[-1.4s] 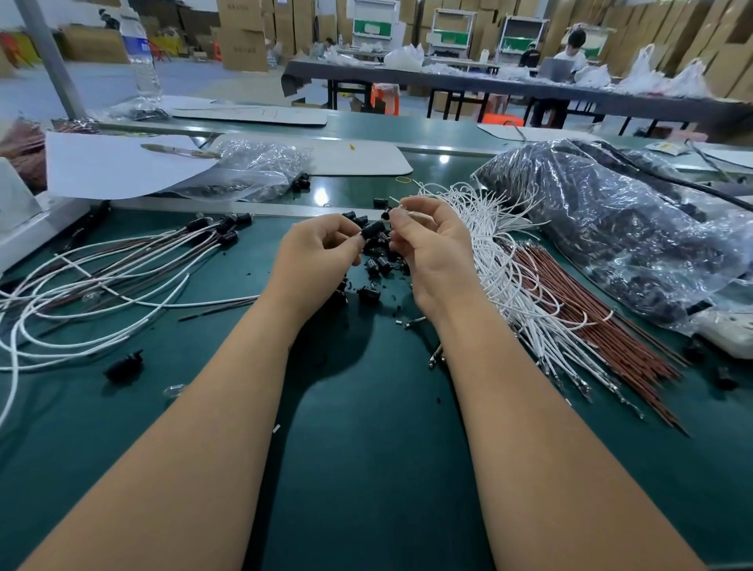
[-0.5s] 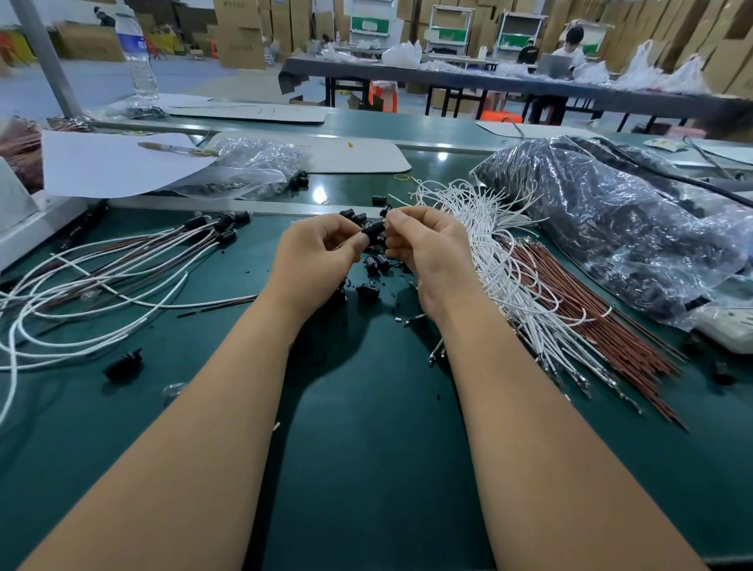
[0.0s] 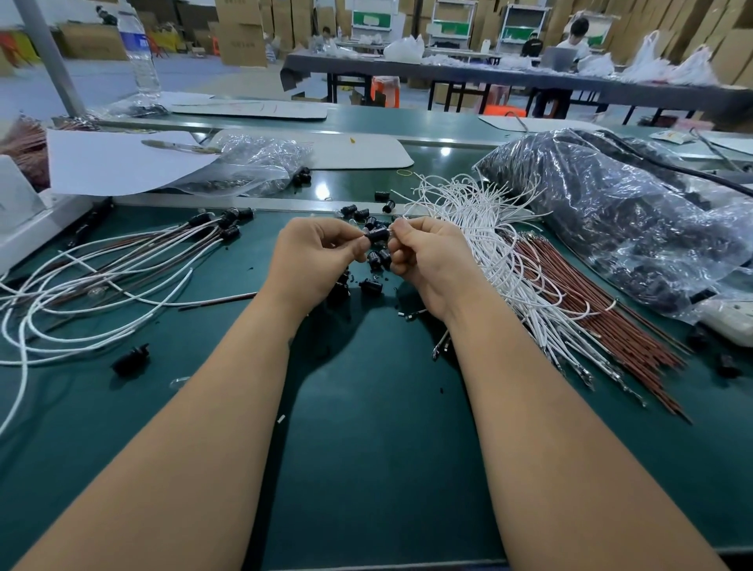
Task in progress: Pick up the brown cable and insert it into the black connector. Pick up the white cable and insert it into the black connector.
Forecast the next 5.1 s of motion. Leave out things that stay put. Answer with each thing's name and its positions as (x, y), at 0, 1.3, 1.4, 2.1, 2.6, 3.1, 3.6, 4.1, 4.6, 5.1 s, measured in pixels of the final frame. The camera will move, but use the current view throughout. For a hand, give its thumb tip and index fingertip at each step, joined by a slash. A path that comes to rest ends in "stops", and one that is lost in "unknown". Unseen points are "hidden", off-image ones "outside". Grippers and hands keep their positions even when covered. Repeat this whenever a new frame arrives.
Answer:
black connector with white and brown cables: (378, 235) (378, 237) (379, 241) (373, 234) (374, 212) (425, 194) (303, 172) (278, 205) (286, 207) (286, 207)
left hand: (367, 244)/(368, 245) (370, 247)/(371, 250) (373, 249)/(372, 258) (368, 240)/(369, 247) (366, 227)/(370, 229) (346, 217)/(353, 221) (183, 138)/(189, 128) (186, 232)/(203, 208) (355, 230)/(374, 223) (365, 211)/(377, 215)
right hand: (393, 224)/(392, 233) (391, 220)/(392, 232) (391, 221)/(394, 234) (381, 218)/(389, 234) (391, 200)/(376, 204) (440, 201)/(436, 191) (390, 224)/(399, 192) (447, 245)/(444, 253) (450, 224)/(440, 232) (415, 195)/(405, 194)

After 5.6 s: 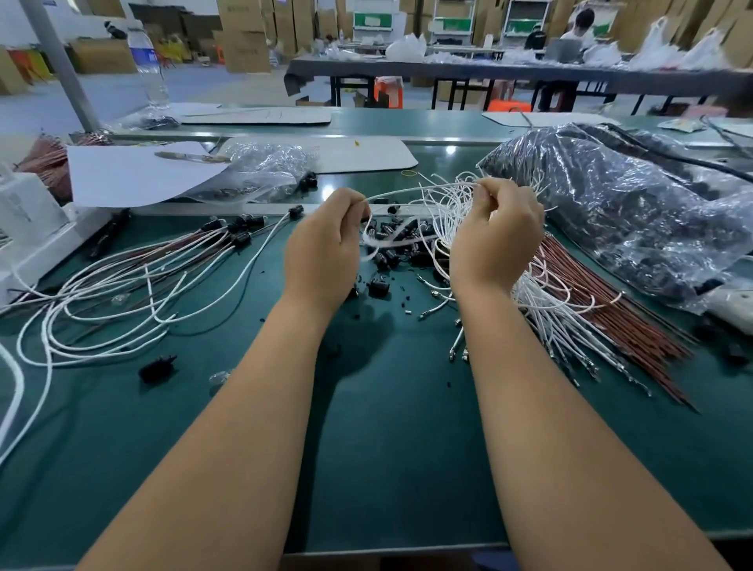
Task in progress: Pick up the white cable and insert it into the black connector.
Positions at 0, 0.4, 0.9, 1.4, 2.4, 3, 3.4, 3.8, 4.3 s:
black connector: (378, 287) (378, 287) (378, 287) (378, 287) (378, 287) (378, 287) (377, 284) (359, 236) (362, 223)
white cable: (394, 193) (382, 164) (415, 178) (404, 225) (389, 213) (399, 202) (414, 194) (423, 203) (415, 208)
left hand: (354, 203)/(364, 217) (342, 188)/(354, 192) (363, 192)/(384, 184) (381, 239)/(391, 230) (374, 223)/(373, 241) (373, 218)/(383, 241) (385, 294)/(397, 283) (365, 246)/(363, 228) (366, 238)/(364, 213)
right hand: (486, 183)/(479, 181) (423, 194)/(427, 180) (387, 209)/(380, 230) (423, 202)/(406, 218) (423, 197)/(415, 214) (396, 211)/(389, 217) (415, 209)/(409, 212) (407, 212)/(405, 209) (393, 217)/(390, 214)

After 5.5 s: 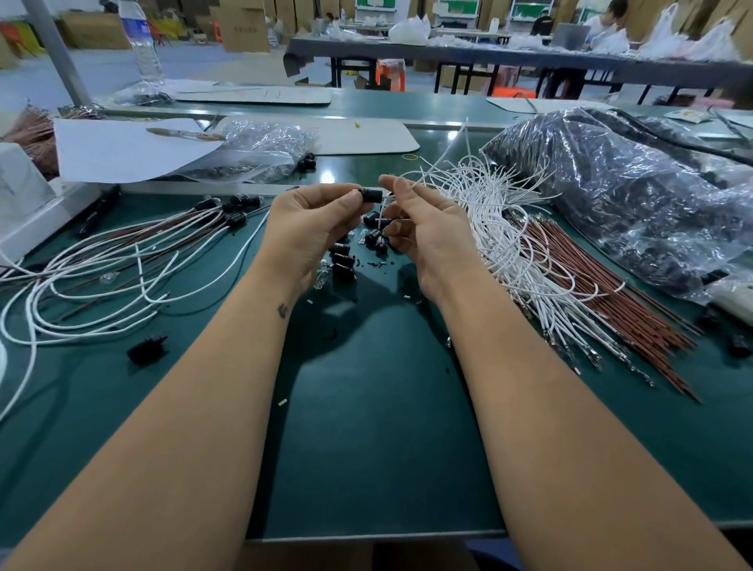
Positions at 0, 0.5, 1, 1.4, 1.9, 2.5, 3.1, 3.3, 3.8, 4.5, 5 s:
black connector: (371, 195) (376, 201) (380, 209) hidden hidden hidden hidden hidden (363, 195) (376, 200) (380, 206)
white cable: (419, 179) (417, 181) (419, 187) (353, 188) (372, 196) (365, 201) (367, 196) (296, 171) (304, 169) (315, 167) (327, 177)
left hand: (357, 202)/(362, 194) (363, 204)/(365, 199) (369, 210)/(373, 208) (250, 181)/(250, 176) (342, 200)/(361, 188) (327, 209)/(346, 206) (359, 200)/(361, 205) (369, 205)/(374, 205) (348, 188)/(356, 202) (362, 209)/(363, 207) (368, 216)/(372, 211)
right hand: (392, 185)/(379, 185) (396, 193)/(391, 189) (377, 193)/(383, 200) (425, 187)/(431, 183) (374, 199)/(378, 195) (380, 195)/(387, 195) (376, 200)/(380, 193) (368, 205)/(373, 199) (387, 200)/(387, 192) (399, 186)/(397, 188) (396, 189)/(395, 194)

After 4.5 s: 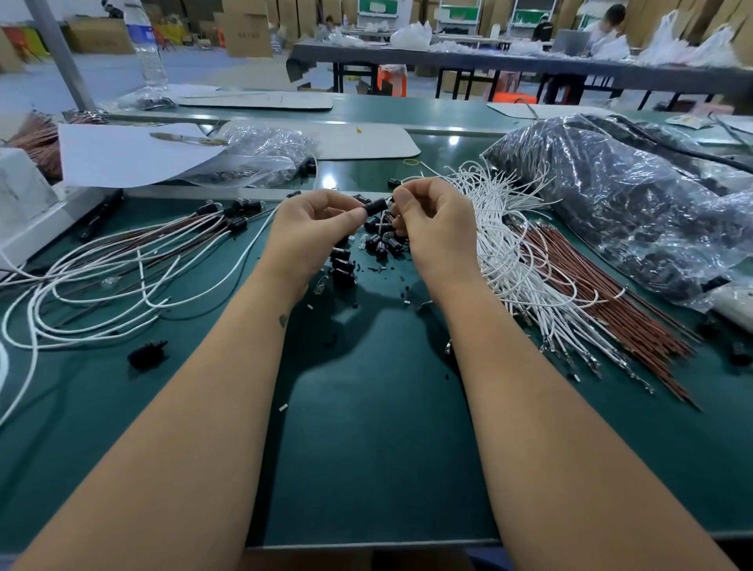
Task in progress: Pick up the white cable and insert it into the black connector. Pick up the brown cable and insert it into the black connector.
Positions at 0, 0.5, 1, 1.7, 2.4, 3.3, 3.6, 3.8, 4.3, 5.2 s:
black connector: (375, 207) (380, 213) (382, 210) (381, 205) (391, 211) (415, 237) (416, 238) (418, 238) (403, 216) (373, 206)
white cable: (315, 174) (327, 184) (327, 183) (329, 181) (367, 179) (365, 185) (365, 186) (367, 186) (370, 179) (378, 181)
brown cable: hidden hidden hidden hidden hidden hidden hidden hidden (522, 173) (443, 180)
left hand: (362, 215)/(363, 214) (367, 222)/(372, 218) (367, 218)/(371, 218) (373, 210)/(371, 213) (387, 215)/(388, 208) (405, 231)/(404, 236) (406, 234)/(404, 237) (406, 233)/(403, 237) (393, 213)/(390, 218) (363, 206)/(360, 210)
right hand: (398, 193)/(397, 195) (396, 196)/(395, 201) (394, 198)/(392, 201) (391, 190)/(384, 200) (393, 194)/(394, 201) (566, 258)/(578, 259) (564, 251)/(565, 248) (568, 250)/(571, 246) (558, 169)/(546, 157) (443, 183)/(448, 174)

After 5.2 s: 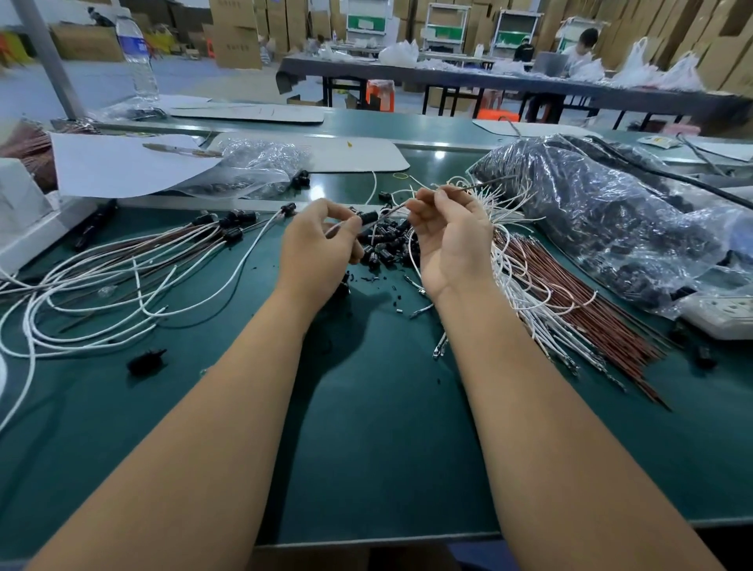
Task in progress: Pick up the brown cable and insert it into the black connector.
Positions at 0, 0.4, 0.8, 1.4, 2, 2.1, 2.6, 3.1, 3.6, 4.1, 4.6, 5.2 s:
white cable: (372, 194) (367, 190) (378, 196) (377, 195) (376, 194) (378, 194) (378, 196) (377, 191) (373, 191) (321, 210) (273, 250) (363, 194)
brown cable: (433, 194) (443, 152) (462, 205) (473, 191) (482, 187) (483, 187) (473, 185) (445, 196) (440, 209) (390, 219) (376, 218) (250, 282)
left hand: (357, 218)/(355, 221) (364, 225)/(361, 228) (344, 222)/(345, 227) (347, 221)/(347, 224) (344, 219)/(349, 225) (342, 219)/(347, 224) (341, 222)/(346, 230) (354, 224)/(359, 228) (360, 228)/(363, 226) (296, 214)/(295, 211) (350, 221)/(368, 187) (355, 226)/(362, 235)
right hand: (433, 197)/(438, 189) (367, 226)/(377, 218) (439, 203)/(440, 200) (423, 200)/(423, 197) (425, 203)/(424, 200) (424, 201)/(424, 198) (417, 201)/(416, 198) (386, 214)/(388, 216) (388, 209)/(366, 214) (377, 221)/(376, 215) (360, 228)/(362, 218) (406, 212)/(397, 216)

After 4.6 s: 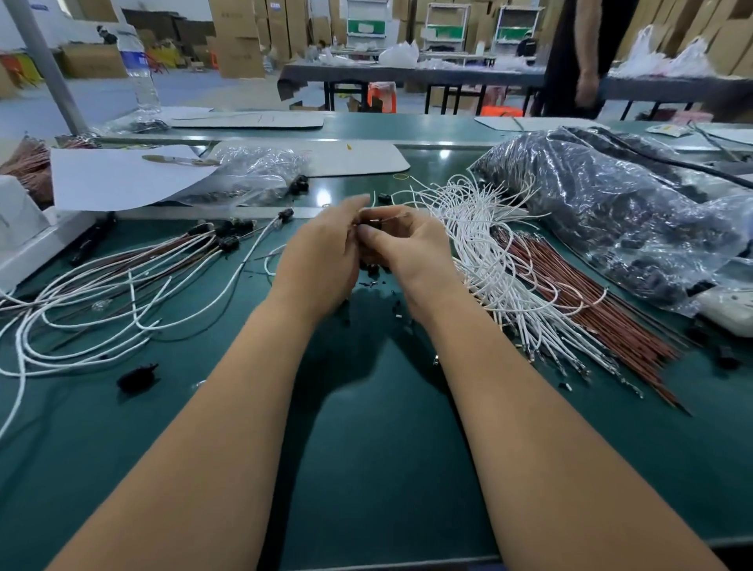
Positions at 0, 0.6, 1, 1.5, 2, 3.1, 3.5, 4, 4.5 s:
black connector: hidden (373, 228) (370, 223) (373, 225) (359, 222) (317, 213) (345, 221) (360, 225) (366, 229)
white cable: (269, 258) (359, 198) (357, 198) (364, 200) (363, 200) (343, 201) (335, 196) stops
brown cable: (374, 221) (248, 292) (246, 295) (240, 302) (233, 307) hidden hidden hidden hidden
left hand: (347, 226)/(365, 190) (352, 231)/(361, 239) (357, 232)/(357, 250) (359, 237)/(364, 257) (352, 227)/(361, 248) (306, 228)/(316, 212) (333, 220)/(341, 232) (346, 227)/(350, 235) (355, 229)/(356, 234)
right hand: (357, 232)/(359, 222) (405, 214)/(396, 219) (391, 213)/(385, 219) (386, 217)/(381, 222) (369, 220)/(369, 231) (370, 259)/(356, 247) (370, 254)/(348, 240) (387, 217)/(386, 200) (377, 218)/(379, 222)

